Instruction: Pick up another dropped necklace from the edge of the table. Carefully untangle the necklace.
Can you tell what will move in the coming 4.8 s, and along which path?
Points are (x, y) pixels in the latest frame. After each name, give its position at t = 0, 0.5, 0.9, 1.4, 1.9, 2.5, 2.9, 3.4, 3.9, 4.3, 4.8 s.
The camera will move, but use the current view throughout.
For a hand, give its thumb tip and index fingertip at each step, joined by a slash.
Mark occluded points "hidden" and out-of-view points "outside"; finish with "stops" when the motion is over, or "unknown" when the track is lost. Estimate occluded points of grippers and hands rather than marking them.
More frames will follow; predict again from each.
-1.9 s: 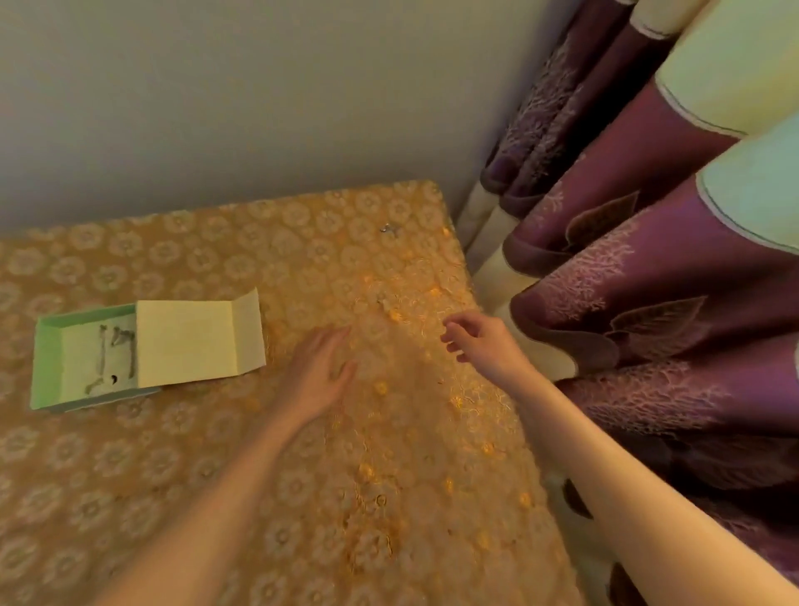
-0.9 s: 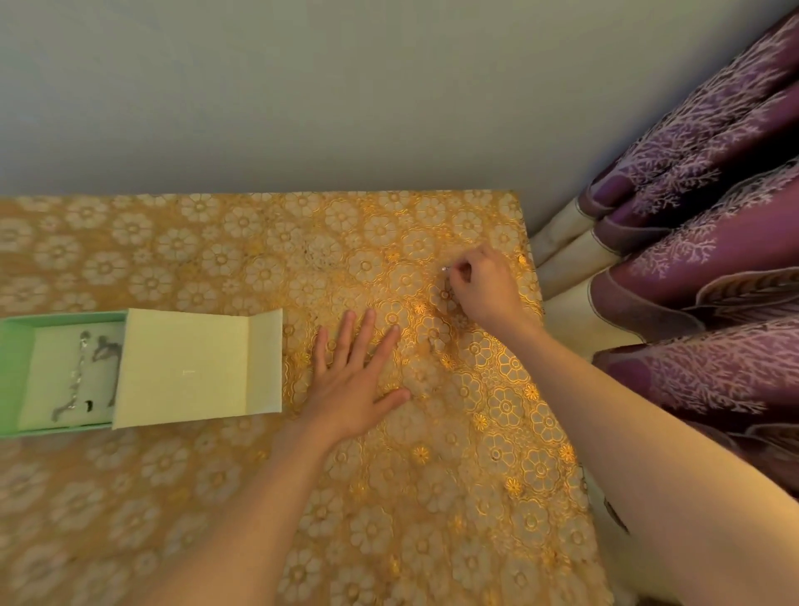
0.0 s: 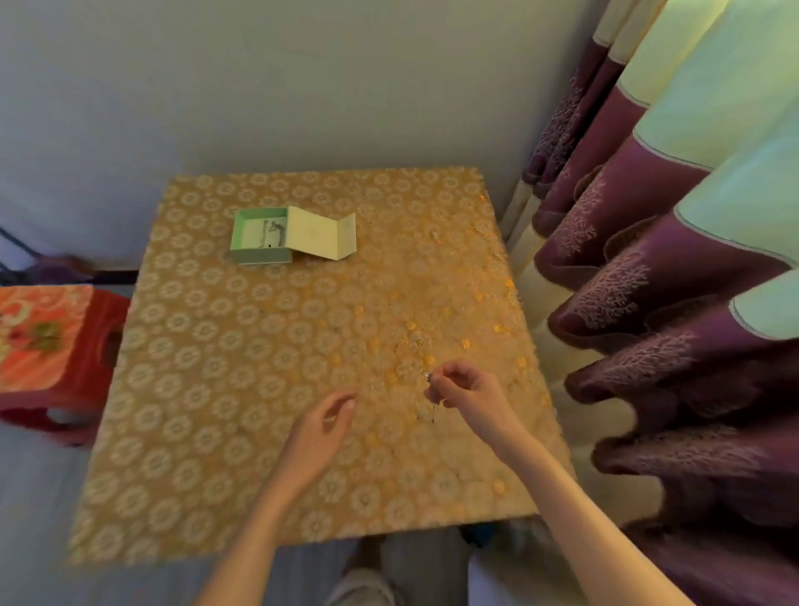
thin silver pendant necklace: (428, 377) outside outside outside outside outside (73, 235) (137, 182) (183, 227) (156, 226) (147, 231)
left hand: (356, 403)/(366, 391) outside outside outside outside (10, 236)/(25, 238) (85, 242)/(101, 244) (165, 180)/(184, 191) (199, 228)/(207, 229) (199, 240)/(208, 241) (195, 254)/(201, 255)
right hand: (432, 376)/(429, 384) outside outside outside outside (54, 278)/(41, 282) (140, 275)/(133, 274) (176, 229)/(170, 227) (215, 262)/(211, 259) (204, 256)/(195, 253) (195, 254)/(192, 252)

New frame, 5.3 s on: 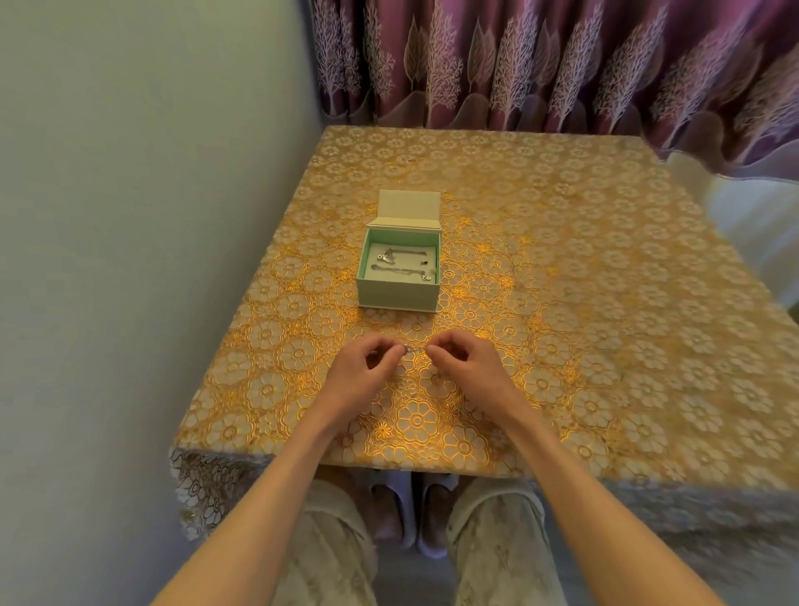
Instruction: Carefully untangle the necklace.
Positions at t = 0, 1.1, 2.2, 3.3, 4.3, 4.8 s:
thin silver pendant necklace: (413, 350) (453, 355) (422, 381) (410, 468) outside outside
left hand: (403, 346)/(408, 350) (329, 320)/(345, 323) (412, 386)/(407, 389) (409, 462)/(408, 454) outside outside
right hand: (424, 348)/(423, 351) (459, 332)/(456, 332) (436, 342)/(421, 348) (414, 462)/(417, 478) outside outside

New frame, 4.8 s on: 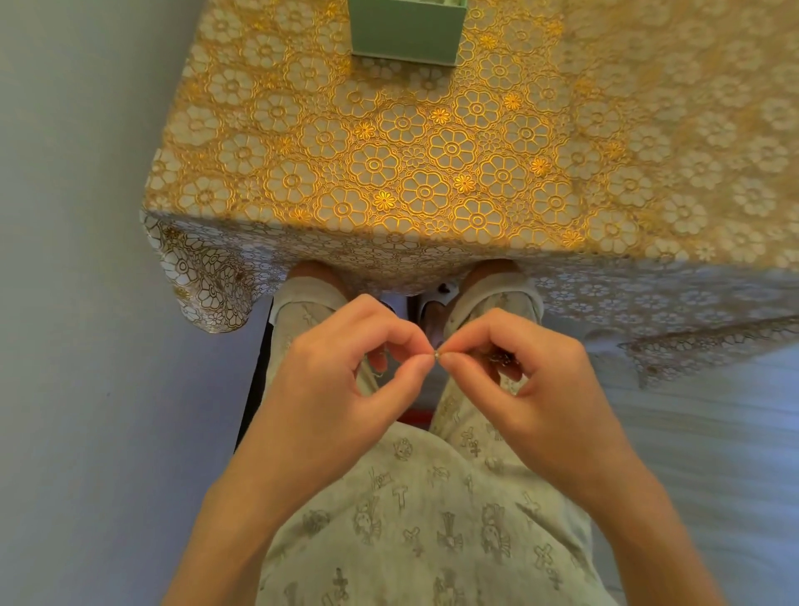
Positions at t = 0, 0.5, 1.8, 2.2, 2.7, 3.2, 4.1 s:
thin silver pendant necklace: (437, 355) (434, 372) (436, 369) (434, 362) (438, 351) outside outside
left hand: (435, 355)/(434, 363) (428, 373)/(423, 380) (421, 370)/(422, 379) (436, 369)/(436, 374) (437, 360)/(438, 369) outside outside
right hand: (443, 353)/(438, 362) (437, 366)/(431, 377) (460, 358)/(458, 364) (440, 366)/(435, 377) (447, 350)/(442, 361) outside outside

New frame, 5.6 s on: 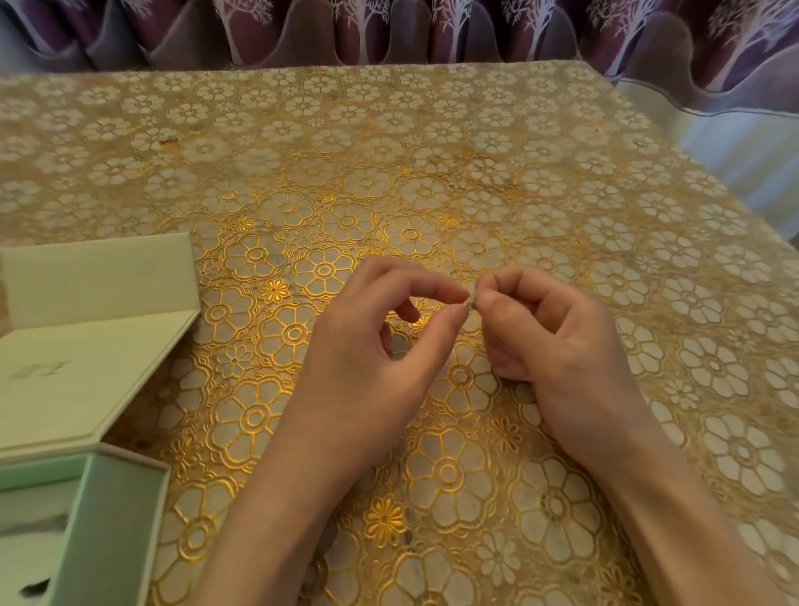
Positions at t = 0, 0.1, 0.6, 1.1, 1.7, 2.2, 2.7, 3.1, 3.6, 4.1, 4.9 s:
thin silver pendant necklace: (471, 301) (472, 303) (455, 307) (458, 307) (464, 304) (459, 306) (458, 311) (469, 316) (462, 311) (454, 304) (455, 303)
left hand: (484, 307)/(482, 299) (483, 306)/(479, 310) (452, 294)/(452, 299) (465, 302)/(465, 294) (474, 310)/(471, 309) (459, 308)/(458, 308) (462, 312)/(459, 313) (463, 316)/(461, 315) (463, 315)/(460, 316) (451, 306)/(450, 307) (460, 301)/(460, 304)
right hand: (476, 294)/(476, 311) (475, 295)/(474, 309) (459, 302)/(455, 315) (469, 297)/(463, 316) (470, 292)/(463, 311) (468, 300)/(469, 316) (460, 300)/(459, 322) (487, 281)/(479, 300) (467, 300)/(465, 316) (464, 305)/(455, 313) (457, 307)/(450, 309)

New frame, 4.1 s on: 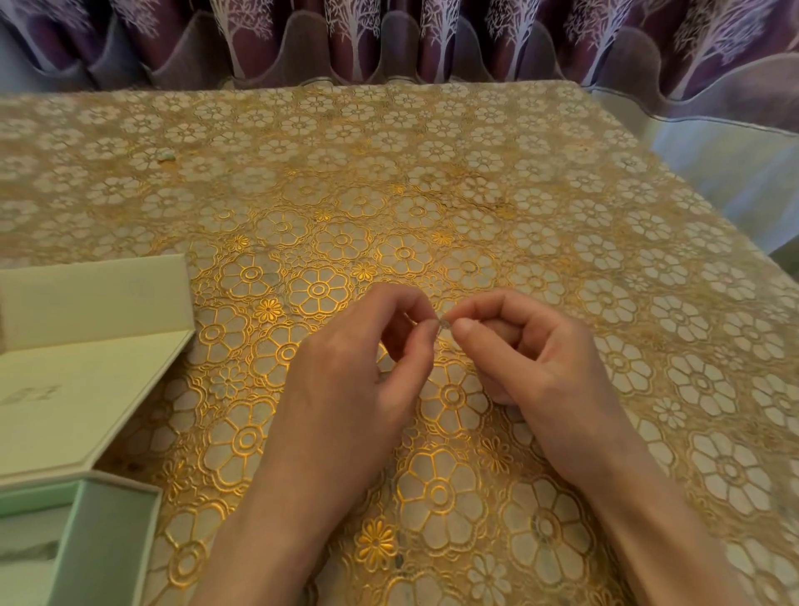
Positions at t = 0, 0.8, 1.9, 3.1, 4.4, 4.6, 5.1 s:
thin silver pendant necklace: (444, 325) (445, 324) (444, 334) (444, 329) (434, 344) (439, 345) (439, 337)
right hand: (454, 326)/(445, 334) (448, 328)/(441, 329) (445, 332)/(442, 341) (441, 330)/(447, 332) (431, 337)/(429, 339) (441, 334)/(443, 336) (450, 324)/(452, 334)

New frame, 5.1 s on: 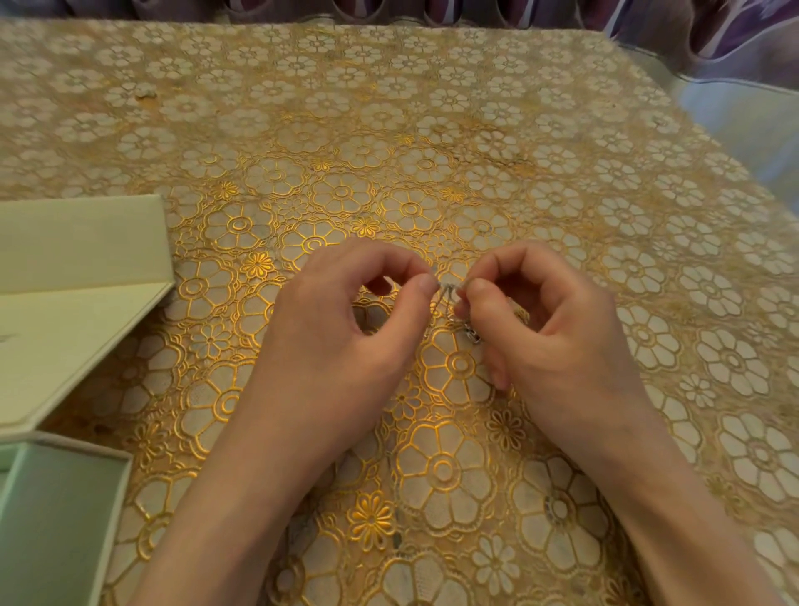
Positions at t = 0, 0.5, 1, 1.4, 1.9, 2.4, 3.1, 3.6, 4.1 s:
thin silver pendant necklace: (451, 297) (448, 302) (449, 307) (445, 304) (447, 303) (458, 295) (455, 303) (469, 299) (475, 306)
left hand: (446, 279)/(446, 298) (445, 281)/(449, 294) (445, 287)/(454, 299) (444, 285)/(454, 303) (446, 284)/(454, 299) (445, 292)/(447, 306) (455, 290)/(453, 305) (491, 298)/(481, 303) (454, 263)/(461, 277)
right hand: (464, 283)/(467, 294) (460, 287)/(462, 292) (460, 290)/(447, 288) (467, 289)/(438, 308) (444, 295)/(446, 305) (466, 274)/(468, 285) (489, 282)/(469, 295) (475, 266)/(469, 288) (500, 259)/(486, 271)

